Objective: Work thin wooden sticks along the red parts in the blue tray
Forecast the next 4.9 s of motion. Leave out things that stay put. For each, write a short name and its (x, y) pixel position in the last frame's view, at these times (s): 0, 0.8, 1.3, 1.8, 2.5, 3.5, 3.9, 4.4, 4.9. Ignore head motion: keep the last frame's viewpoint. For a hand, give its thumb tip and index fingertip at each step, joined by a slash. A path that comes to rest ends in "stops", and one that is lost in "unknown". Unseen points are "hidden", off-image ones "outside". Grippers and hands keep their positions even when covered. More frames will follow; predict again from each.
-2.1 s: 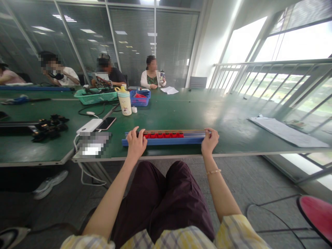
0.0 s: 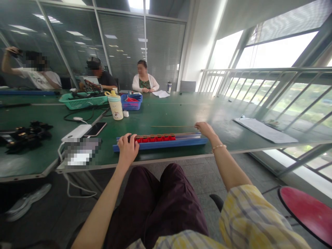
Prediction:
right hand: (196, 127)/(194, 128) (198, 132)/(192, 133) (199, 125)/(194, 123) (191, 130)/(190, 131) (191, 131)/(190, 134) (193, 132)/(191, 134) stops

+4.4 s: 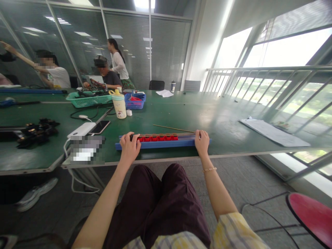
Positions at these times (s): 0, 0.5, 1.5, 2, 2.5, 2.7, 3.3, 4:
thin wooden stick: (167, 134) (168, 134) (170, 134) (171, 134) (174, 134) (175, 134) (176, 134) (179, 132)
right hand: (198, 131)/(196, 135) (198, 133)/(196, 134) (199, 132)/(197, 131) (201, 132)/(201, 130) (207, 132)/(202, 130) (208, 132)/(203, 132) (211, 134)/(206, 135) (215, 136)/(209, 136)

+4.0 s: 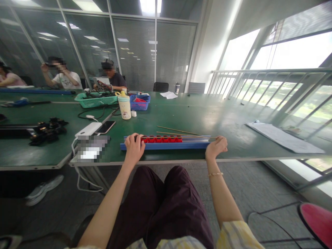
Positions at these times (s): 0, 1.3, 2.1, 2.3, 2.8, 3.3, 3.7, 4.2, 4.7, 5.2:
right hand: (221, 139)/(215, 139) (208, 133)/(205, 132) (202, 134)/(197, 134) (202, 135)/(198, 136) (203, 135)/(198, 136) (202, 135)/(199, 136) (201, 133)/(198, 134) (202, 135)/(198, 135) (209, 131)/(202, 129) (209, 133)/(205, 134)

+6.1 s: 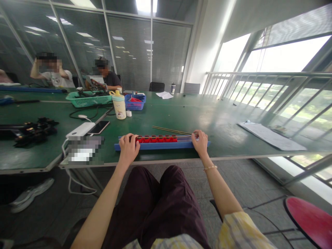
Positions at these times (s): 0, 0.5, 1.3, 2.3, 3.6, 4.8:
thin wooden stick: (165, 136) (168, 136) (174, 135) (181, 128) (175, 130) (174, 129)
right hand: (193, 135)/(193, 134) (198, 134)/(196, 137) (205, 133)/(203, 135) (209, 132)/(206, 135) (193, 133)/(192, 134) (190, 135)/(190, 134)

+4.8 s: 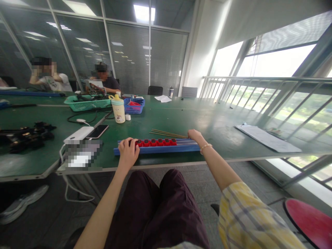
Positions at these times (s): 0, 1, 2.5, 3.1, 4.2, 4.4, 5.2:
thin wooden stick: (173, 134) (173, 134) (173, 132) (174, 126) (171, 131) stops
thin wooden stick: (173, 136) (173, 135) (173, 133) (174, 128) (170, 134) stops
thin wooden stick: (174, 133) (173, 133) (173, 131) (174, 125) (168, 140) stops
right hand: (190, 138)/(189, 137) (189, 140)/(188, 140) (187, 135)/(187, 136) (191, 128)/(188, 128) (189, 138)/(187, 140) stops

